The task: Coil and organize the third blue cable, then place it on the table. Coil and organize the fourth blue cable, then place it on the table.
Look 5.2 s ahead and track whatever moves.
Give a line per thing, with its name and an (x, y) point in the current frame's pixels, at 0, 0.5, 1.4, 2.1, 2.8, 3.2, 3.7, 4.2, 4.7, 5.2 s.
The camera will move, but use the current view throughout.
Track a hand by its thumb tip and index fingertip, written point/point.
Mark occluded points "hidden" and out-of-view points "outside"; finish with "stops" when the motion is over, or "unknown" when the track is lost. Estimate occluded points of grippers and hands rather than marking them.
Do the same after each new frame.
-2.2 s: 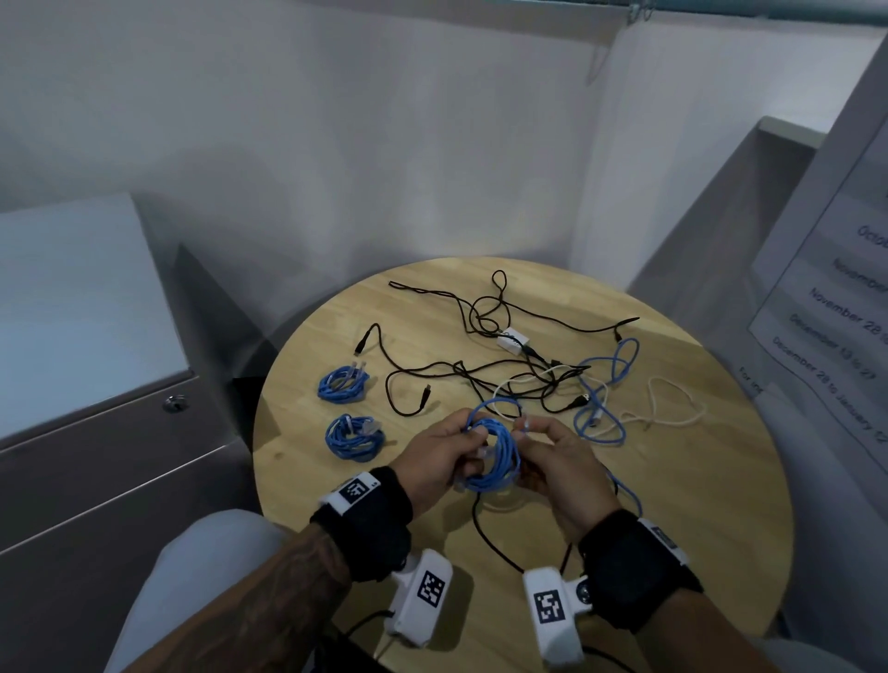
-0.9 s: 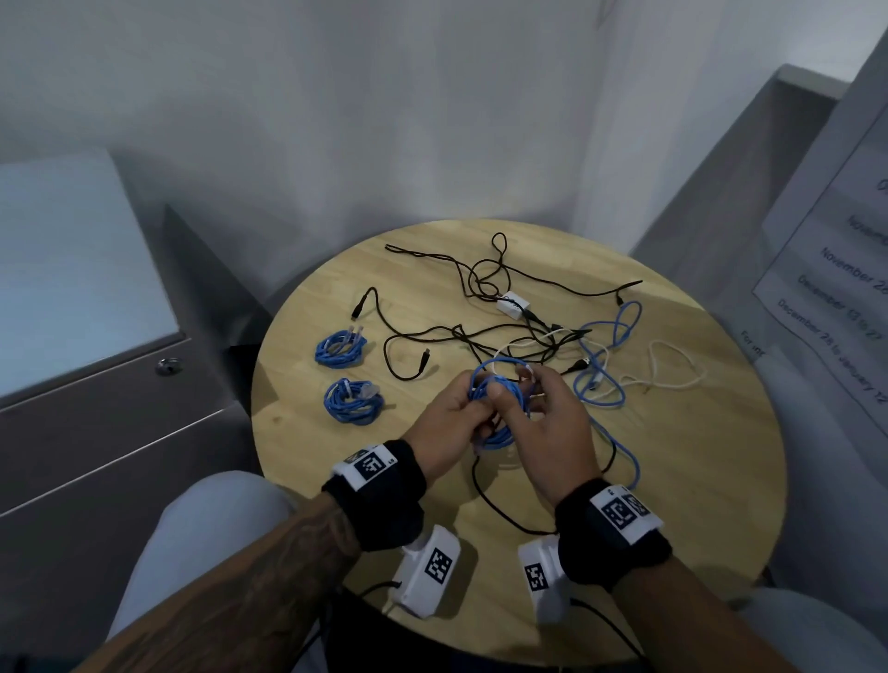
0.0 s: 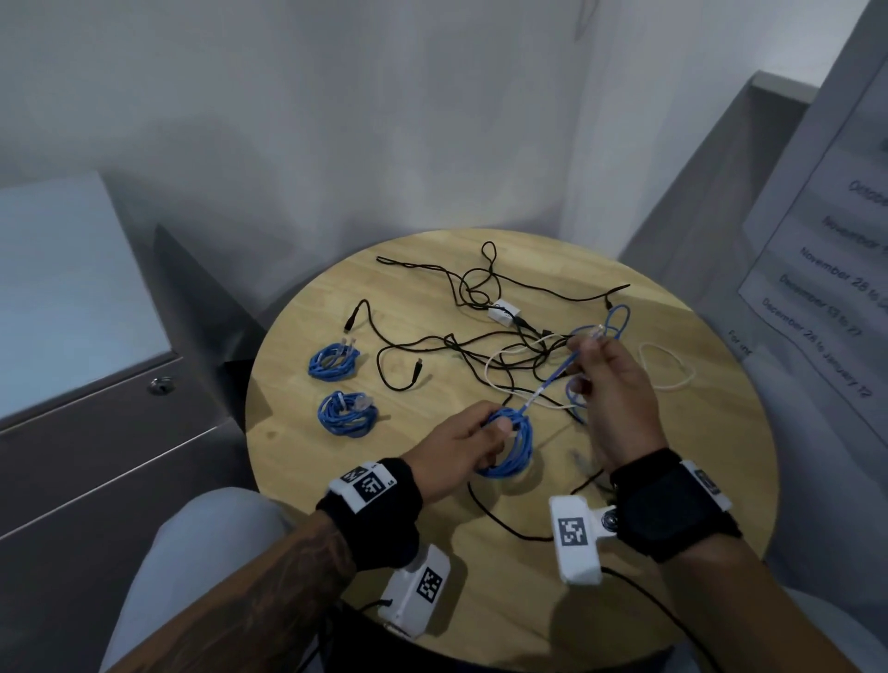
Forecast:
blue network cable: (508, 441) (488, 421) (485, 417) (487, 431) (466, 427) (484, 436) (500, 444) (417, 438) (398, 470) (398, 470)
blue network cable: (608, 333) (608, 333) (608, 333) (608, 333) (608, 333) (608, 333) (608, 333) (608, 333) (630, 401) (771, 377)
left hand: (504, 419)/(511, 431) (475, 393)/(493, 406) (473, 396)/(491, 393) (492, 420)/(496, 404) (478, 410)/(480, 406) (496, 416)/(499, 415) (501, 417)/(506, 426) (420, 420)/(423, 427) (420, 411)/(414, 400) (620, 367)/(621, 363)
right hand: (588, 341)/(565, 350) (514, 407)/(505, 406) (471, 420)/(487, 377) (499, 392)/(499, 404) (486, 408)/(479, 379) (519, 395)/(519, 387) (515, 382)/(531, 409) (525, 394)/(528, 387) (605, 418)/(615, 431) (681, 325)/(665, 337)

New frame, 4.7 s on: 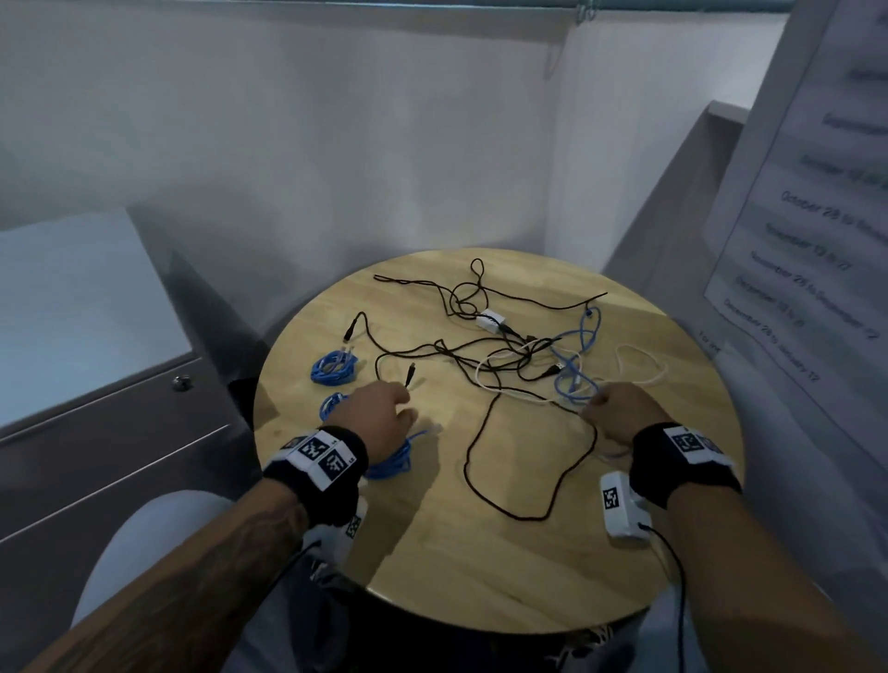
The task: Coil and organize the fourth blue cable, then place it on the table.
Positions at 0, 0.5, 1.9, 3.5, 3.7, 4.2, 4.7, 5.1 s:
blue network cable: (579, 372) (652, 333) (667, 310) (679, 301) (695, 286) (715, 295) (741, 300) (727, 281)
white cable: (604, 370) (604, 370) (573, 378) (556, 367) (571, 330) (580, 323) (514, 325) (614, 294)
left hand: (412, 404)/(407, 396) (590, 360)/(591, 357) (549, 367)/(546, 372) (549, 349)/(557, 346) (545, 331)/(552, 307) (546, 306)/(537, 326) (427, 315)/(422, 323) (606, 302)/(595, 271)
right hand: (582, 409)/(591, 421) (634, 317)/(621, 328) (652, 298)/(653, 315) (658, 312)/(665, 338) (666, 298)/(669, 328) (731, 301)/(732, 318) (805, 303)/(786, 315) (727, 291)/(713, 306)

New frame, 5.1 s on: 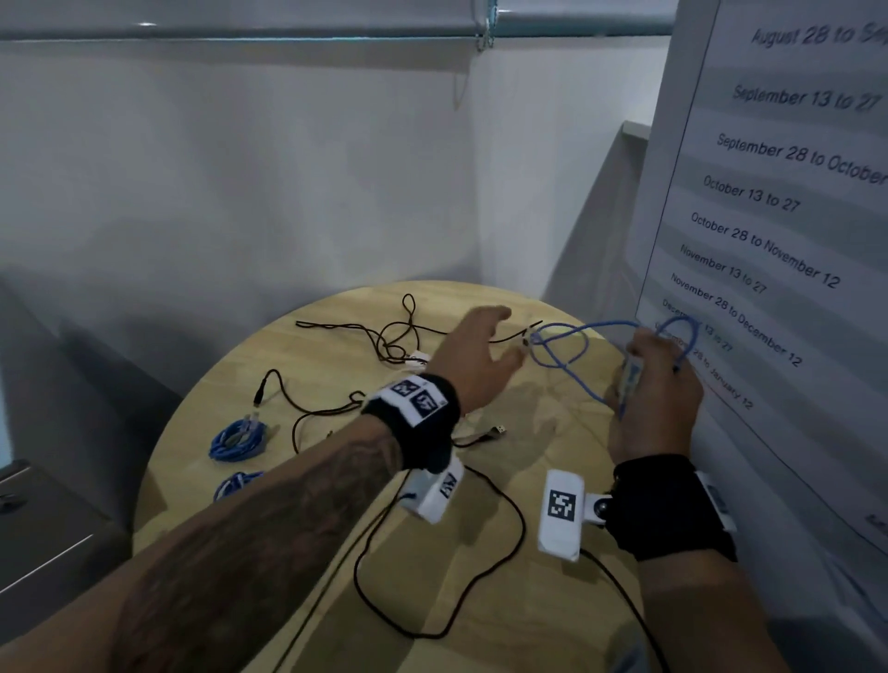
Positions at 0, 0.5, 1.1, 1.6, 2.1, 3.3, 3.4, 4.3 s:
blue network cable: (610, 347) (596, 347) (675, 381) (564, 374) (528, 366) (386, 594) (374, 576) (357, 535)
white cable: (529, 337) (506, 346) (395, 376) (444, 449) (467, 443) (304, 529) stops
left hand: (520, 347)/(507, 312) (508, 336)/(531, 364) (361, 353)/(370, 361) (412, 461)/(426, 449) (435, 353)/(432, 353) (401, 432)/(416, 456) (401, 436)/(416, 467) (336, 432)/(358, 433)
right hand: (638, 331)/(626, 349) (636, 342)/(633, 356) (695, 359)/(692, 379) (578, 350)/(580, 373) (557, 345)/(554, 364) (396, 487)/(381, 520) (396, 468)/(404, 484) (337, 557)/(343, 581)

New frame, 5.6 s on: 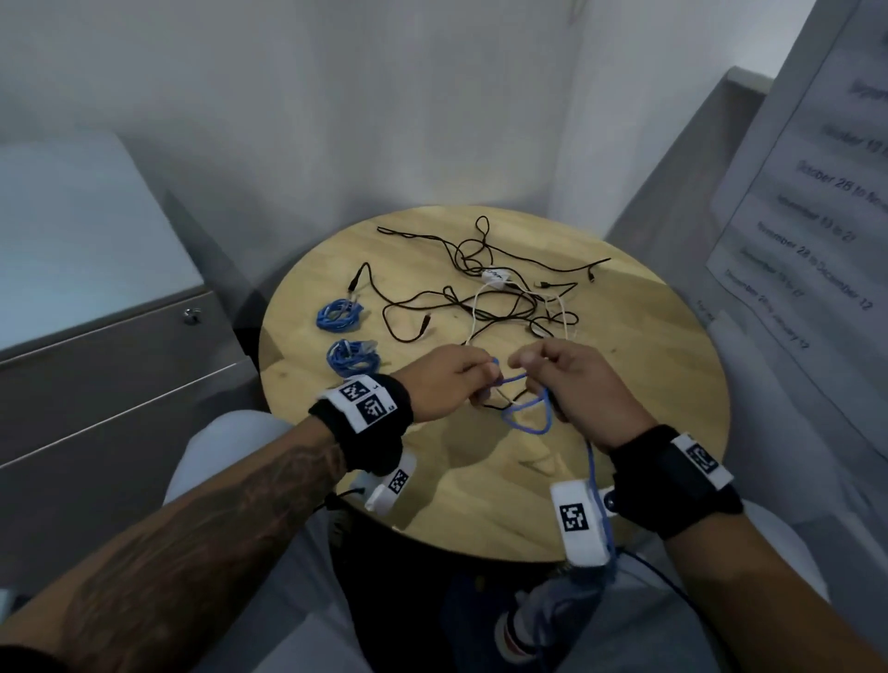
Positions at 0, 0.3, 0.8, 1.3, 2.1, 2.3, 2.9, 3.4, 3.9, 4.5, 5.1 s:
blue network cable: (531, 407) (520, 331) (452, 355) (490, 363) (478, 376) (479, 370) (468, 368) (480, 388) (466, 369) (489, 371) (461, 353)
left hand: (495, 365)/(491, 391) (433, 327)/(423, 348) (396, 290)/(414, 289) (481, 352)/(499, 379) (475, 358)/(488, 385) (466, 338)/(489, 352) (464, 358)/(467, 378) (477, 352)/(475, 383) (455, 328)/(457, 359) (478, 339)/(485, 371) (440, 330)/(454, 332)
right hand: (524, 353)/(513, 369) (592, 321)/(603, 343) (491, 396)/(515, 429) (528, 326)/(523, 336) (500, 357)/(490, 353) (498, 368)/(480, 357) (481, 398)/(462, 370) (498, 365)/(481, 361) (483, 369)/(462, 373) (488, 375)/(490, 384) (510, 369)/(503, 366)

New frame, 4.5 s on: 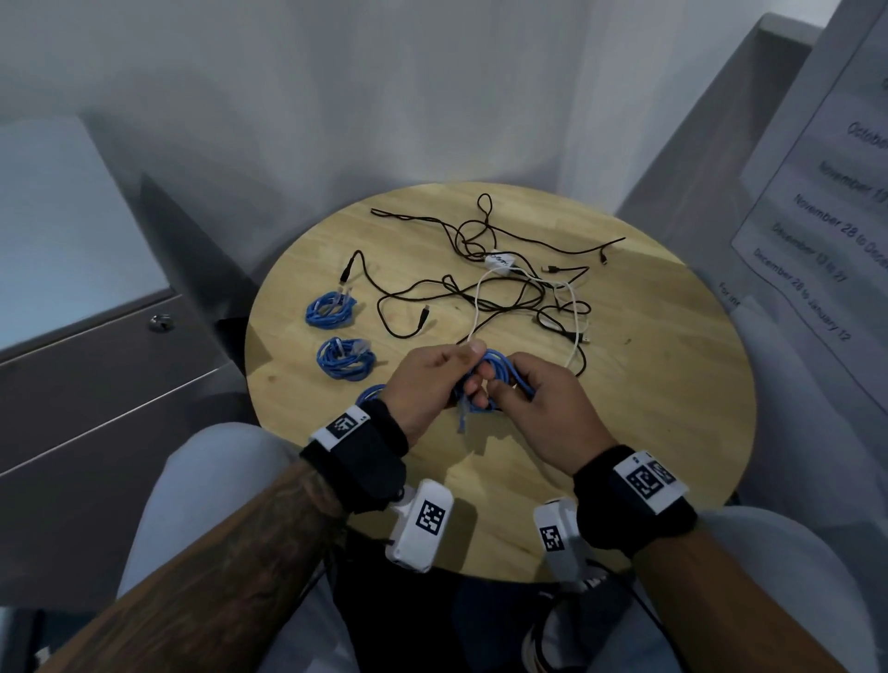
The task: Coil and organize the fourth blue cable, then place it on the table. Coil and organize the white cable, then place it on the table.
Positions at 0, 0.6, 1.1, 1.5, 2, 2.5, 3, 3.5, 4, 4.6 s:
blue network cable: (493, 377) (456, 353) (482, 384) (482, 371) (493, 388) (479, 392) (511, 398) (520, 365) (499, 371) (411, 356)
left hand: (479, 343)/(488, 378) (437, 331)/(453, 332) (465, 355)/(480, 362) (459, 354)/(473, 361) (504, 391)/(498, 370) (493, 369)/(490, 374) (496, 375)/(510, 386) (496, 339)/(513, 345) (477, 343)/(480, 340) (408, 325)/(421, 315)
right hand: (491, 382)/(494, 392) (516, 373)/(508, 370) (509, 371)/(523, 368) (455, 399)/(490, 343) (519, 348)/(504, 370) (509, 348)/(514, 332) (595, 319)/(578, 324) (529, 357)/(510, 365) (521, 368)/(511, 373) (472, 363)/(471, 341)

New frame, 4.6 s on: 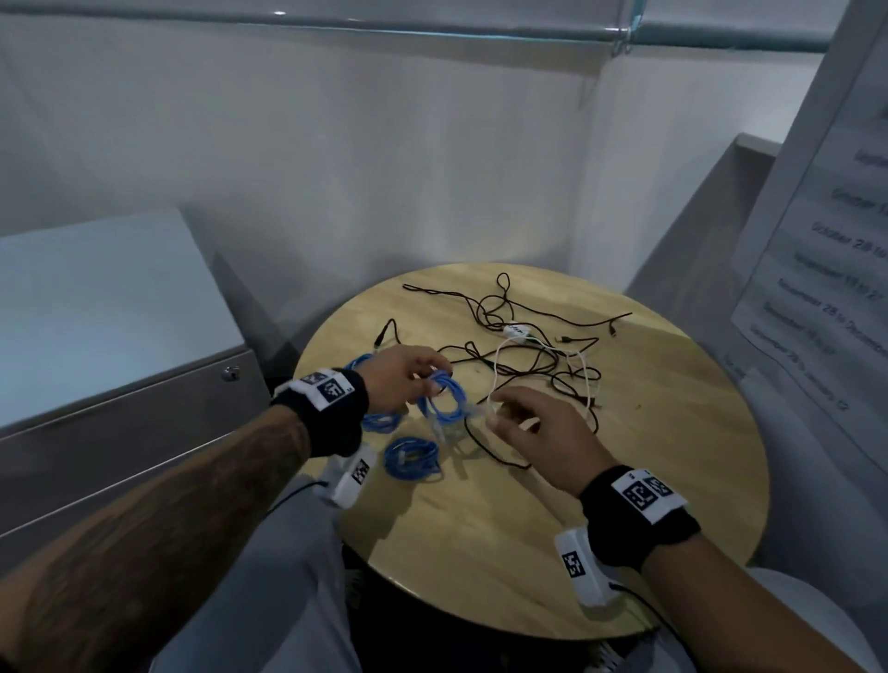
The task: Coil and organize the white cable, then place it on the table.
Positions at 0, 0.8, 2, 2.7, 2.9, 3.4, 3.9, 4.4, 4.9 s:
blue network cable: (444, 398) (373, 448) (373, 448) (373, 448) (373, 448) hidden hidden hidden hidden
white cable: (544, 368) (537, 388) (586, 199) (535, 354) (537, 350) (494, 360) (547, 345) (503, 333) (524, 311)
left hand: (436, 381)/(447, 373) (387, 374)/(373, 368) (561, 269)/(556, 284) (515, 320)/(529, 327) (512, 355)/(526, 374) (493, 314)/(506, 310) (536, 359)/(560, 366) (501, 306)/(516, 300) (520, 289)/(541, 284)
right hand: (492, 415)/(491, 396) (540, 424)/(538, 434) (578, 217)/(563, 241) (547, 335)/(539, 354) (568, 309)/(558, 327) (499, 408)/(496, 427) (571, 331)/(560, 328) (519, 396)/(545, 424) (546, 349)/(527, 359)

